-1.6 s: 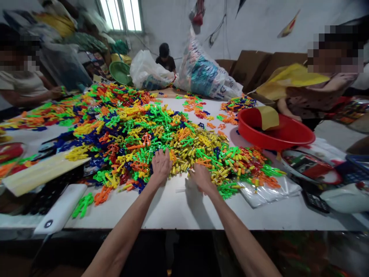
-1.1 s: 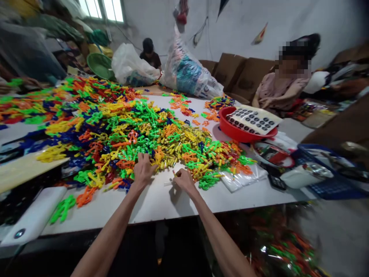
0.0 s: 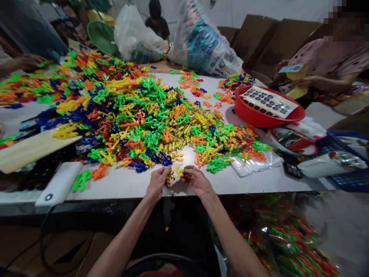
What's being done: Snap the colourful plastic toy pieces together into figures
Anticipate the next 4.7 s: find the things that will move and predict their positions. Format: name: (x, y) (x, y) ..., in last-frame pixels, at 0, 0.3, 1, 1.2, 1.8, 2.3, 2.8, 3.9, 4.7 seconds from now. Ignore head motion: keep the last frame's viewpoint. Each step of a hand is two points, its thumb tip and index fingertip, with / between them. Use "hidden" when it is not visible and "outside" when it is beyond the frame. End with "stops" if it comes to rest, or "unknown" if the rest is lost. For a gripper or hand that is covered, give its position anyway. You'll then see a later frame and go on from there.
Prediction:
yellow plastic toy figure: (180, 172) (179, 172) (204, 147) (199, 161) (191, 171) (189, 180) (195, 164) (215, 148) hidden
left hand: (172, 166)/(172, 174) (173, 166)/(173, 174) (180, 151)/(180, 152) (185, 161)/(185, 157) (191, 177)/(186, 182) (188, 184)/(185, 188) (197, 165)/(190, 170) (184, 131)/(178, 129) unknown
right hand: (185, 170)/(187, 169) (185, 172)/(186, 169) (208, 146)/(211, 145) (199, 156)/(202, 157) (195, 166)/(195, 168) (190, 171)/(192, 176) (198, 155)/(200, 162) (215, 149)/(216, 145) unknown

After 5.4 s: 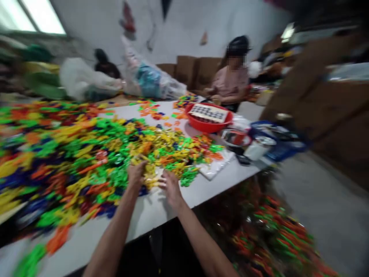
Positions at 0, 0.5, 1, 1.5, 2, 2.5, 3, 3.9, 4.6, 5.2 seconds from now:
bunch of yellow toy pieces: (150, 175) (139, 183) (133, 189) (133, 195) (132, 200) (127, 212) (128, 213) (132, 213) (138, 212) (144, 216)
yellow plastic toy figure: hidden hidden hidden hidden hidden hidden hidden hidden (158, 183) (152, 193)
left hand: (146, 161)/(145, 161) (148, 184)/(141, 179) (144, 194)/(141, 193) (136, 188)/(131, 182) (135, 192)/(135, 190) (132, 205)/(129, 204) (133, 207)/(131, 206) (137, 203)/(134, 202) (139, 201)/(138, 203) (144, 201)/(143, 203)
right hand: (163, 172)/(162, 174) (148, 176)/(143, 174) (130, 192)/(130, 186) (143, 184)/(147, 182) (138, 194)/(135, 189) (162, 217)/(160, 216) (168, 187)/(168, 188) (156, 189)/(153, 187) (154, 185)/(159, 181) (148, 200)/(152, 198)

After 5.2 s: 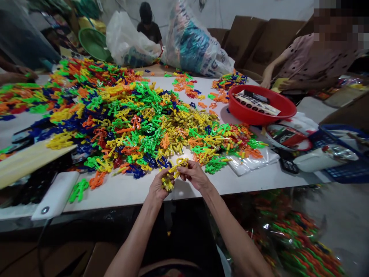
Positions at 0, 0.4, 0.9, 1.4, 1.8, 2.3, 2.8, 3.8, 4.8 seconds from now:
bunch of yellow toy pieces: (168, 181) (167, 182) (158, 180) (153, 175) (158, 177) (161, 176) (170, 178) (153, 182) (161, 187)
dark blue plastic toy figure: hidden hidden hidden (173, 158) (172, 169) (176, 169) (183, 172) (205, 138) (205, 138)
yellow plastic toy figure: hidden hidden hidden hidden hidden hidden hidden (168, 153) (178, 168)
left hand: (170, 168)/(169, 169) (171, 169)/(169, 171) (165, 173)/(163, 172) (163, 176)/(156, 172) (170, 180)/(164, 174) (173, 180)/(167, 175) (179, 182)/(175, 177) (159, 172)/(160, 171) (164, 172)/(163, 173)
right hand: (178, 169)/(180, 168) (175, 169)/(177, 170) (179, 155)/(183, 152) (171, 158)/(172, 160) (171, 167)/(172, 168) (174, 169)/(172, 168) (181, 172)/(179, 172) (169, 154)/(168, 151) (176, 172)/(179, 166)

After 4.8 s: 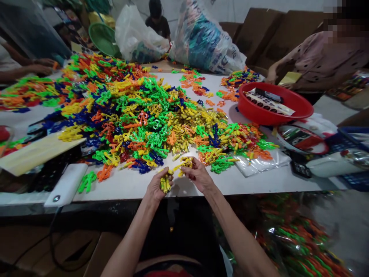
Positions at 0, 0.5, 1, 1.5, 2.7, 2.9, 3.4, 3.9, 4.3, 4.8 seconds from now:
bunch of yellow toy pieces: (165, 183) (167, 183) (164, 176) (156, 175) (166, 177) (166, 176) (168, 173) (165, 177) (161, 168) (147, 173)
yellow plastic toy figure: (184, 165) (180, 169) (205, 146) hidden hidden hidden hidden hidden hidden hidden
orange plastic toy figure: (172, 138) (172, 138) (172, 138) (168, 137) (176, 167) (177, 166) (181, 164) (197, 155) (202, 143) (202, 143)
left hand: (169, 169)/(168, 169) (170, 171)/(171, 170) (167, 163)/(167, 164) (159, 160)/(159, 162) (177, 178)/(173, 177) (177, 179)/(173, 178) (179, 178)/(175, 176) (174, 170)/(173, 165) (163, 161)/(161, 156) (150, 166)/(148, 160)
right hand: (182, 169)/(184, 163) (177, 170)/(179, 169) (205, 146)/(209, 146) (172, 141)/(167, 140) (175, 168)/(177, 166) (176, 166)/(179, 165) (180, 164)/(182, 165) (195, 153)/(199, 154) (174, 145)/(171, 141) (160, 143)/(156, 140)

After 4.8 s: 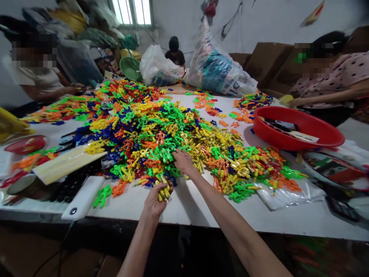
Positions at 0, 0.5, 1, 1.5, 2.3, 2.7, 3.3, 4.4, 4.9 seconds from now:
bunch of yellow toy pieces: (164, 192) (172, 193) (177, 196) (181, 199) (182, 204) (183, 206) (189, 204) (179, 202) (183, 198)
green plastic toy figure: hidden (189, 174) (200, 184) (198, 198) (201, 193) (203, 198) (212, 195) hidden hidden
green plastic toy figure: hidden (183, 171) (194, 180) (197, 183) (197, 183) (197, 183) (197, 183) (198, 196) (203, 193)
left hand: (167, 184)/(166, 177) (181, 185)/(178, 185) (187, 189)/(184, 189) (192, 194)/(186, 190) (193, 202)/(191, 198) (192, 202)/(192, 200) (199, 196)/(197, 198) (186, 185)/(184, 190) (192, 188)/(190, 186)
right hand: (177, 161)/(173, 156) (191, 175)/(190, 170) (201, 178)/(198, 176) (195, 197)/(193, 191) (202, 189)/(200, 181) (200, 193)/(198, 188) (212, 190)/(211, 187) (199, 196)/(197, 187) (203, 192)/(201, 186)

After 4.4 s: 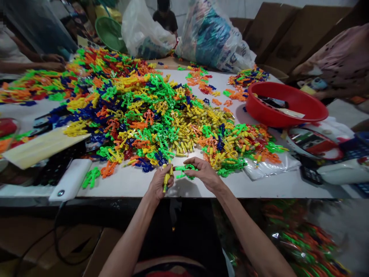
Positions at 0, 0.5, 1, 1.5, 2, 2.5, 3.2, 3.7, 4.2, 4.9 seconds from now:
bunch of yellow toy pieces: (167, 178) (171, 175) (173, 181) (165, 178) (160, 173) (165, 174) (167, 173) (161, 179) (151, 175) (157, 174)
green plastic toy figure: (184, 172) (189, 169) (188, 171) (213, 150) hidden hidden hidden hidden hidden hidden
green plastic toy figure: hidden hidden hidden hidden (165, 146) (178, 162) (180, 166) (224, 141) (229, 147) (229, 147)
dark blue plastic toy figure: hidden hidden hidden hidden hidden (164, 162) (164, 162) (164, 162) (164, 162) (175, 163)
left hand: (174, 163)/(172, 168) (180, 165)/(178, 163) (180, 168)/(179, 171) (170, 163)/(171, 166) (168, 172)/(165, 166) (177, 176)/(173, 172) (179, 177)/(173, 173) (168, 168)/(169, 168) (160, 169)/(157, 172) (166, 172)/(164, 171)
right hand: (185, 172)/(185, 164) (190, 168)/(188, 163) (189, 170)/(187, 165) (215, 148)/(216, 144) (168, 153)/(166, 145) (176, 161)/(180, 160) (180, 162)/(181, 163) (215, 141)/(222, 137) (170, 151)/(165, 151) (176, 164)/(173, 158)

